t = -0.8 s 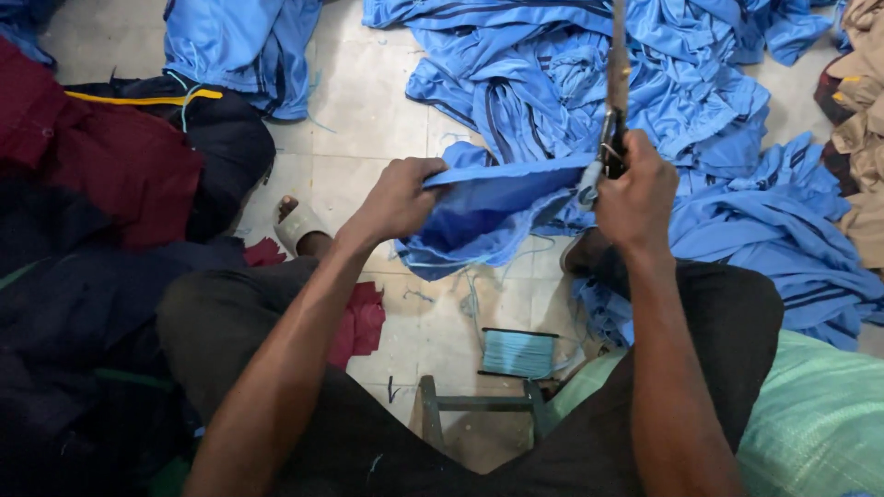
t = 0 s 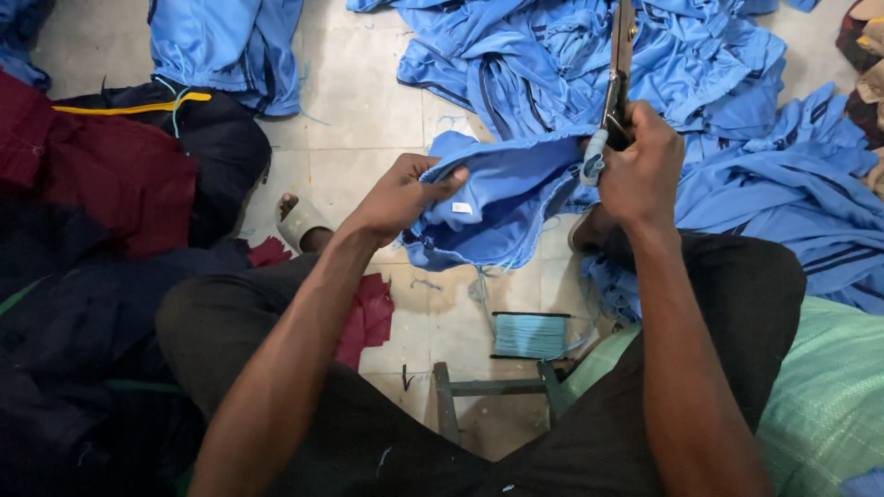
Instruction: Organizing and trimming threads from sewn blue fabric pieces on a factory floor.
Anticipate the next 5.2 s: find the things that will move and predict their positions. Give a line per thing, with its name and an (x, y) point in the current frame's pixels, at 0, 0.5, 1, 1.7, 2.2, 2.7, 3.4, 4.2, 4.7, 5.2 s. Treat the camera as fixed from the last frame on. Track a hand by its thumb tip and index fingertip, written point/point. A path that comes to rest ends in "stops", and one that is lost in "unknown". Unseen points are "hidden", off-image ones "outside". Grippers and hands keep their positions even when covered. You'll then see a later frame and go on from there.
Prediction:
light blue track pants: (497, 197) (492, 199) (487, 192) (486, 224) (459, 204) (456, 195) (444, 164) (398, 141) (203, 126) outside
large tailor's scissors: (615, 99) (606, 87) (610, 88) (520, 133) (501, 117) (486, 151) (499, 136) (495, 133) (501, 123) (104, 221)
left hand: (460, 174)/(454, 188) (462, 170)/(447, 191) (400, 185)/(404, 166) (521, 248)/(486, 171) (481, 206)/(460, 163) (470, 181)/(443, 146) (447, 149)/(412, 123) (388, 100)/(352, 69) (142, 71)/(105, 62) outside
right hand: (587, 130)/(607, 131) (585, 135)/(597, 137) (591, 141)/(603, 140) (512, 180)/(506, 192) (473, 187)/(498, 181) (465, 201)/(481, 205) (476, 187)/(488, 193) (477, 181)/(484, 184) (508, 183)/(493, 168) (169, 303)/(185, 290)

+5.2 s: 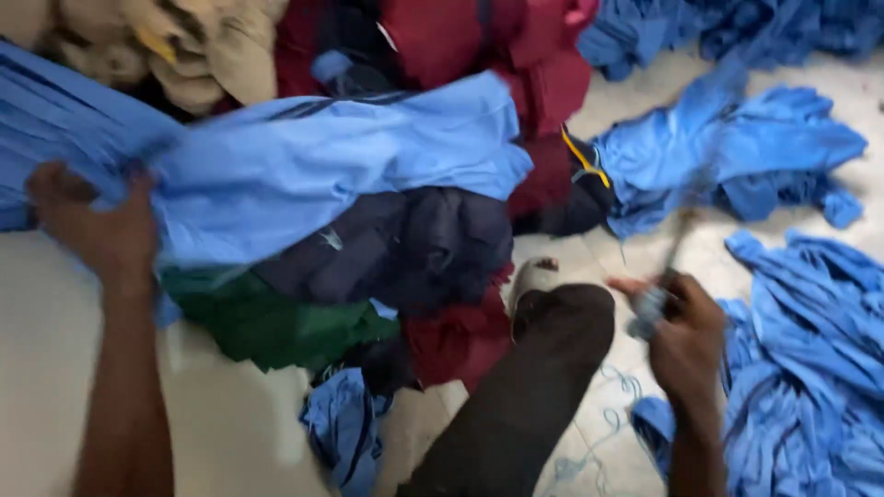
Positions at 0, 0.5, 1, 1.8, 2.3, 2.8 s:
light blue track pants: (325, 166) (340, 166) (372, 152) (372, 152) hidden hidden
large tailor's scissors: (680, 242) (428, 185) (700, 278) (595, 488) outside outside
light blue cord: (569, 467) (569, 467) (569, 467) (569, 467) (586, 441) (602, 442)
left hand: (146, 173)/(63, 167) (260, 190)/(227, 153) (413, 238)/(421, 236) (657, 380)/(662, 379) (585, 447)/(588, 442) (614, 435)/(617, 441)
right hand: (625, 287)/(638, 292) (413, 237)/(427, 238) (629, 320)/(650, 319) (573, 496)/outside outside outside

